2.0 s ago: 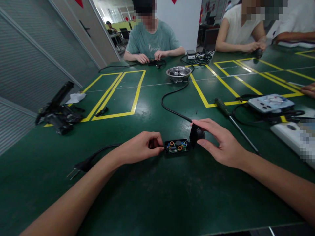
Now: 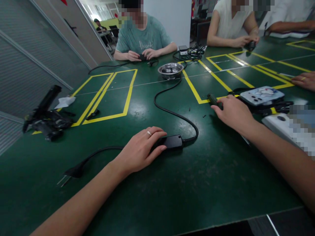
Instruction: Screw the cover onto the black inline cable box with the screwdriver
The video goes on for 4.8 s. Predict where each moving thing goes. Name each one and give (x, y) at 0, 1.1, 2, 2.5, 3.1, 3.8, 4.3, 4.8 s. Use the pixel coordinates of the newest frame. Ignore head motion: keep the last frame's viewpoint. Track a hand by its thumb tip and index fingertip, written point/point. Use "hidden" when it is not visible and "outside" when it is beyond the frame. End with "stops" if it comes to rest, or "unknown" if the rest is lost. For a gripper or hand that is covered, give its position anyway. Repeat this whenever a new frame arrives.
long screwdriver with dark green handle: (221, 112) (224, 105) (235, 96) (230, 101) (223, 107) (223, 106) (222, 105) (225, 104)
small black screw: (191, 108) (191, 108) (190, 110) (181, 127) (179, 135) stops
left hand: (164, 147)/(167, 136) (168, 153)/(172, 138) (170, 155)/(174, 138) (174, 153)/(180, 136) (172, 153)/(179, 139) stops
right hand: (212, 106)/(217, 103) (225, 88)/(220, 91) (221, 94)/(221, 93) (229, 93)/(227, 93) (224, 98)/(222, 99) (221, 97)/(221, 99) (227, 95)/(218, 96) (221, 94)/(220, 101)

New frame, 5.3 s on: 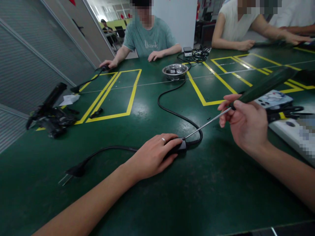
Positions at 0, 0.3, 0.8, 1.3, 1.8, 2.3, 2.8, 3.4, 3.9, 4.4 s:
long screwdriver with dark green handle: (234, 106) (236, 107) (236, 105) (238, 107) (240, 107) (236, 104) (240, 106) (268, 99) (253, 101) (219, 116)
small black screw: (209, 118) (209, 118) (209, 118) (209, 118) (209, 118) (209, 118) (209, 118) (211, 120) (190, 129) (169, 140)
left hand: (175, 155)/(184, 142) (175, 155)/(183, 142) (175, 155)/(184, 142) (175, 156)/(184, 142) (175, 156)/(184, 142) (175, 155)/(184, 141) (175, 155)/(184, 141) (171, 157)/(173, 136) (171, 154)/(171, 135) (161, 136)/(168, 138)
right hand: (235, 102)/(229, 99) (230, 98)/(229, 106) (238, 96)/(230, 101) (248, 99)/(235, 95) (239, 95)/(234, 102) (236, 94)/(231, 105) (260, 83)/(240, 100) (272, 82)/(256, 92) (279, 77)/(253, 94) (234, 99)/(218, 111)

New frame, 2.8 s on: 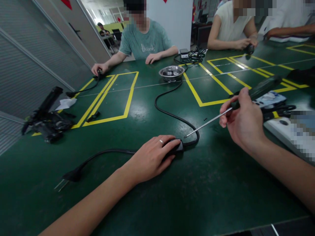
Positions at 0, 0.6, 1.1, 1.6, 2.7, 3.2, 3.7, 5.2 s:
long screwdriver with dark green handle: (233, 107) (259, 99) (246, 102) (214, 117) stops
small black screw: (205, 119) (206, 121) (186, 131) (166, 141) hidden (164, 148) stops
left hand: (172, 156)/(181, 142) (168, 158)/(170, 138) (168, 155)/(168, 137) (158, 138)/(165, 139) (162, 148)/(165, 149) (165, 153)/(167, 144) stops
right hand: (251, 84)/(234, 101) (261, 83)/(248, 93) (268, 78)/(245, 95) (227, 100)/(212, 111) (225, 100)/(213, 112) (213, 112)/(211, 113) (209, 116)/(210, 117) (213, 111)/(211, 112)

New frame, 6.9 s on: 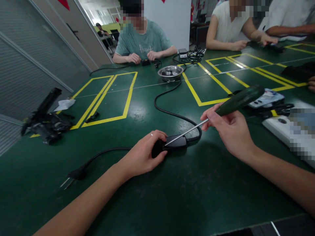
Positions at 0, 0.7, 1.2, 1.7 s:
right hand: (208, 113)/(210, 115) (212, 112)/(212, 110) (212, 112)/(212, 110) (216, 100)/(214, 107)

